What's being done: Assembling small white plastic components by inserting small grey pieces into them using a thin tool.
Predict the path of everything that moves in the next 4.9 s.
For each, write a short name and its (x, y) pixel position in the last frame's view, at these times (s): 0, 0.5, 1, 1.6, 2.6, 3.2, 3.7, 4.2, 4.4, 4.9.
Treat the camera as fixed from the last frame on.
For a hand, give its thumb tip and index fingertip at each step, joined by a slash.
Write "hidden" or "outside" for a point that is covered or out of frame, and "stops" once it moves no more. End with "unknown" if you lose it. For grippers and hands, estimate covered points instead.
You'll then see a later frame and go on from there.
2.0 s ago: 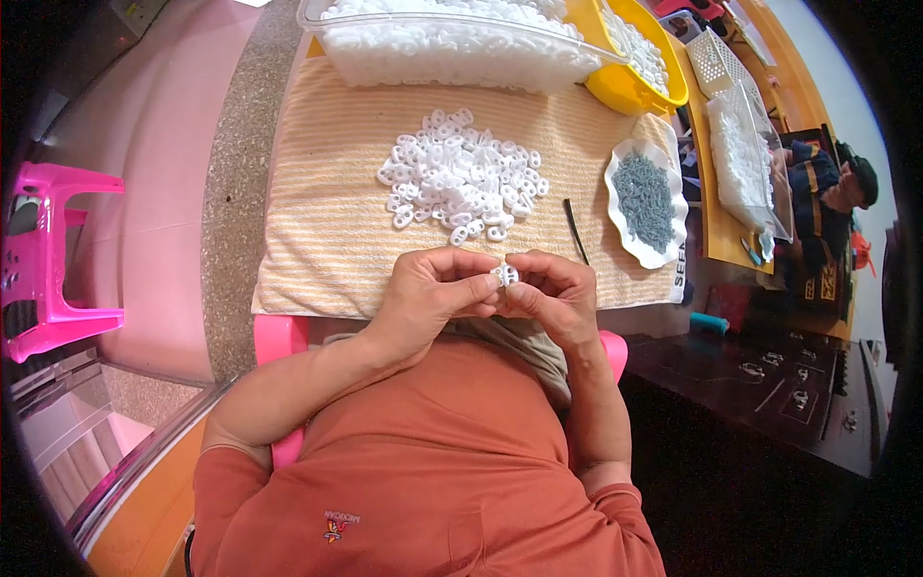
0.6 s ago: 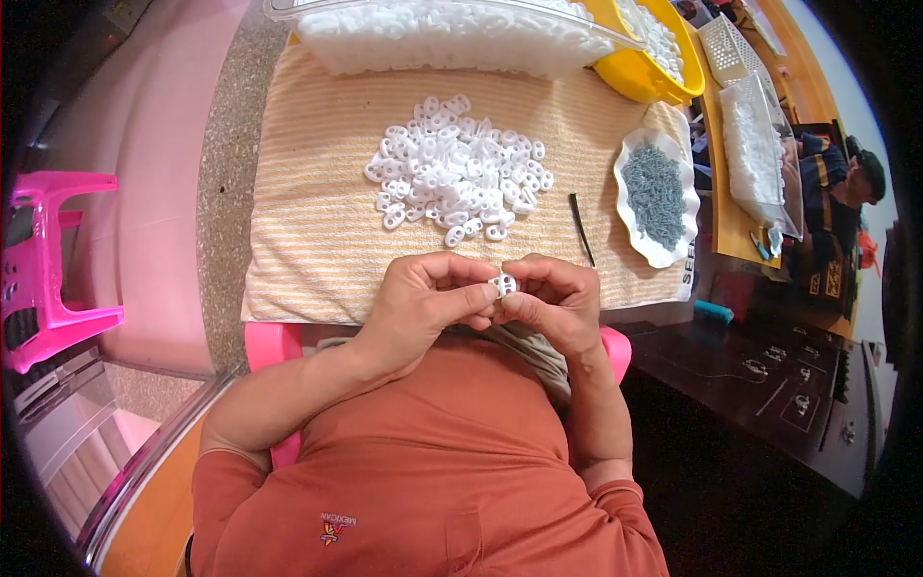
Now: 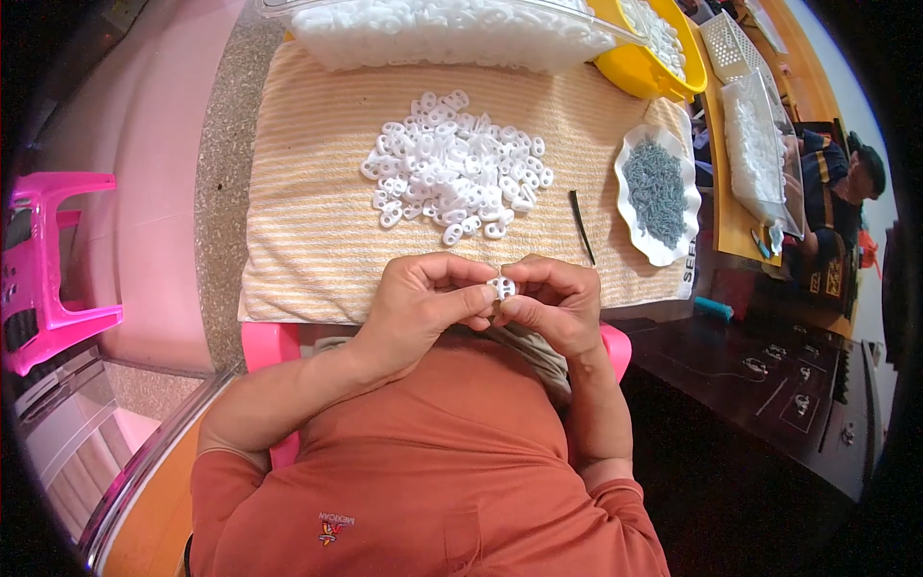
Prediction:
small white plastic cord lock: (503, 287) (503, 287) (504, 285) (502, 289) (504, 296) (503, 299) stops
left hand: (488, 290)/(494, 277) (485, 288)/(491, 276) (485, 287)/(491, 275) (489, 291)/(495, 278) (491, 300)/(492, 285) (492, 301)/(492, 290) (489, 299)/(495, 285) (491, 306)/(494, 289) stops
right hand: (508, 303)/(504, 271) (506, 301)/(503, 271) (505, 298)/(503, 270) (506, 301)/(502, 272) (508, 312)/(501, 277) (502, 318)/(496, 284) (500, 319)/(501, 280) stops

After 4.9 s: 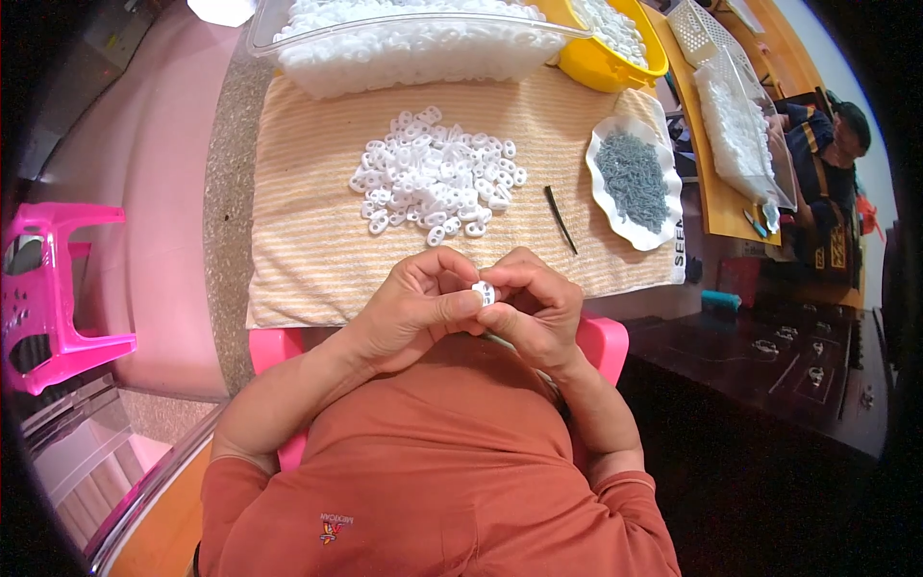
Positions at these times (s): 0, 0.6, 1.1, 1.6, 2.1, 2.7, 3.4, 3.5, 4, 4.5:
left hand: (473, 296)/(474, 280) (472, 298)/(475, 280) (472, 297)/(472, 280) (471, 290)/(484, 272) (475, 291)/(486, 272) (478, 303)/(485, 284) (480, 312)/(490, 294) (481, 313)/(490, 295) (481, 313)/(489, 295) (485, 318)/(492, 302)
right hand: (479, 312)/(482, 278) (479, 314)/(483, 279) (479, 315)/(482, 279) (560, 237)/(569, 218) (564, 239)/(567, 219) (634, 112)/(637, 110) (625, 109)/(624, 111) (627, 106)/(626, 107) (622, 102)/(631, 89) (623, 107)/(636, 94)

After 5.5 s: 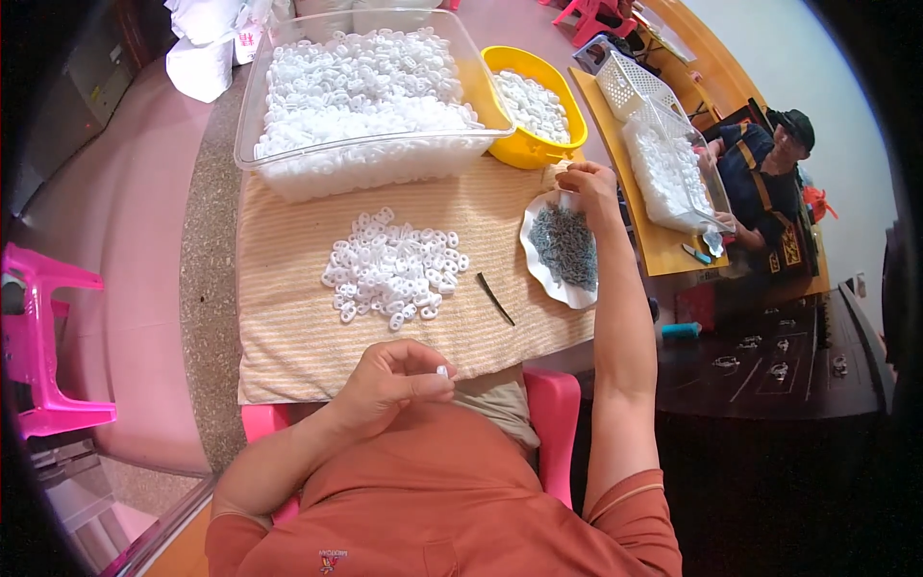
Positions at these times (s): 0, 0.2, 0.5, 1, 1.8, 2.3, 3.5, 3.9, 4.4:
small white plastic cord lock: (441, 372) (440, 370) (433, 363) (425, 352) (426, 353) (429, 359) stops
thin wooden toothpick: hidden (581, 165) (566, 193) (496, 276) (475, 327) (461, 344) stops
left hand: (440, 379)/(444, 367) (437, 377)/(441, 363) (429, 368)/(434, 352) (415, 353)/(424, 337) (412, 355)/(425, 339) (416, 360)/(429, 344) stops
right hand: (562, 176)/(564, 171) (583, 166)/(586, 159) (577, 189)/(573, 178) (508, 276)/(500, 261) (472, 333)/(464, 328) (449, 359)/(443, 346) stops

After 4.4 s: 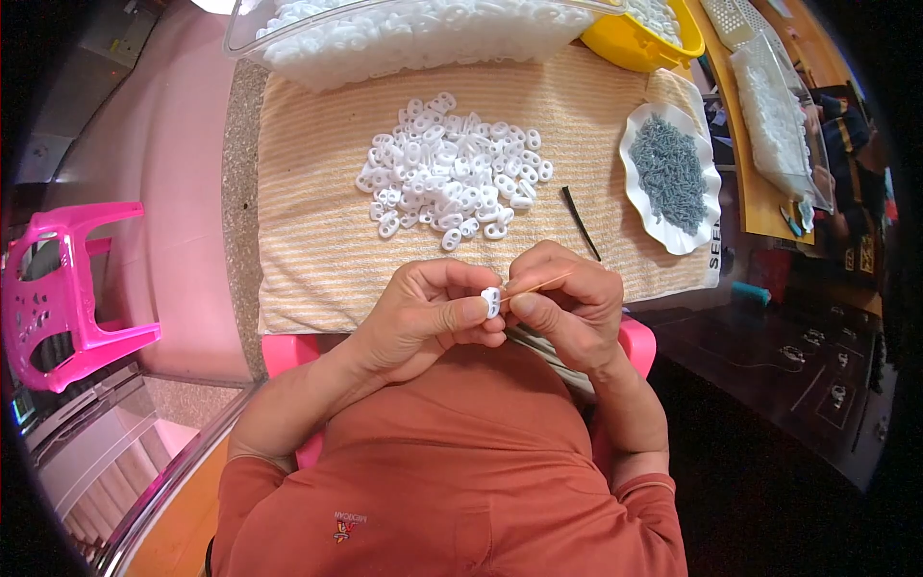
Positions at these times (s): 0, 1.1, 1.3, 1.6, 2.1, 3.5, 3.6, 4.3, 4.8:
small white plastic cord lock: (490, 301) (487, 289) (489, 293) (488, 289) (488, 289) (483, 282) stops
left hand: (475, 302)/(494, 282) (472, 288)/(488, 266) (475, 292)/(491, 270) (478, 290)/(492, 270) (476, 293)/(490, 273) (466, 283)/(487, 257) (466, 283)/(485, 256) (448, 277)/(483, 256) (451, 278)/(483, 256)
right hand: (515, 302)/(508, 291) (504, 296)/(506, 283) (508, 292)/(507, 284) (501, 297)/(505, 286) (502, 289)/(506, 275) (520, 291)/(524, 279) (520, 289)/(524, 279) (523, 275)/(530, 267) (527, 270)/(532, 261)

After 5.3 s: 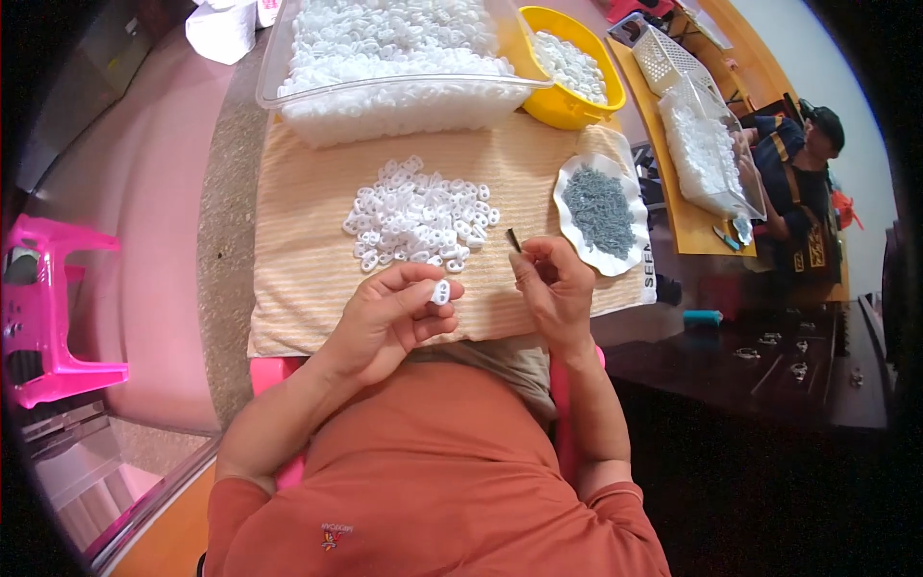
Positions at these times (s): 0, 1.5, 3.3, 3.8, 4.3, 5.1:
small white plastic cord lock: (440, 293) (441, 332) (453, 303) (452, 310) (455, 314) (442, 303)
small knife with blue handle: (727, 238) (729, 238) (545, 322) (514, 328) (511, 331) (489, 325)
left hand: (425, 286)/(439, 273) (442, 337)/(448, 323) (453, 306)/(455, 291) (450, 315)/(455, 297) (452, 321)/(456, 299) (442, 308)/(445, 296)
right hand: (518, 259)/(524, 251) (703, 255)/(716, 233) (551, 315)/(545, 310) (502, 327)/(501, 319) (500, 330)/(498, 321) (487, 333)/(492, 328)

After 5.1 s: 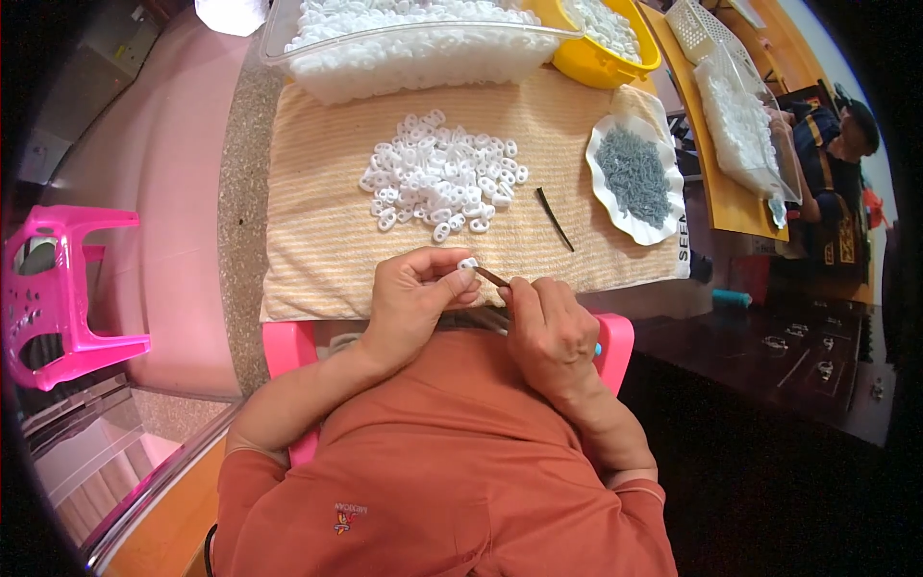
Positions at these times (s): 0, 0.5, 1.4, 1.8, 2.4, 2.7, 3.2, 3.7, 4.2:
small knife with blue handle: (516, 291) (520, 292) (579, 350) (562, 379) (731, 233) (731, 208) stops
right hand: (515, 299)/(521, 294) (514, 296)/(520, 288) (597, 311)/(590, 302) (568, 367)/(557, 360) (722, 232)/(722, 231) (722, 210)/(724, 211) (728, 193)/(733, 193) (488, 279)/(478, 276) (489, 271)/(478, 271)

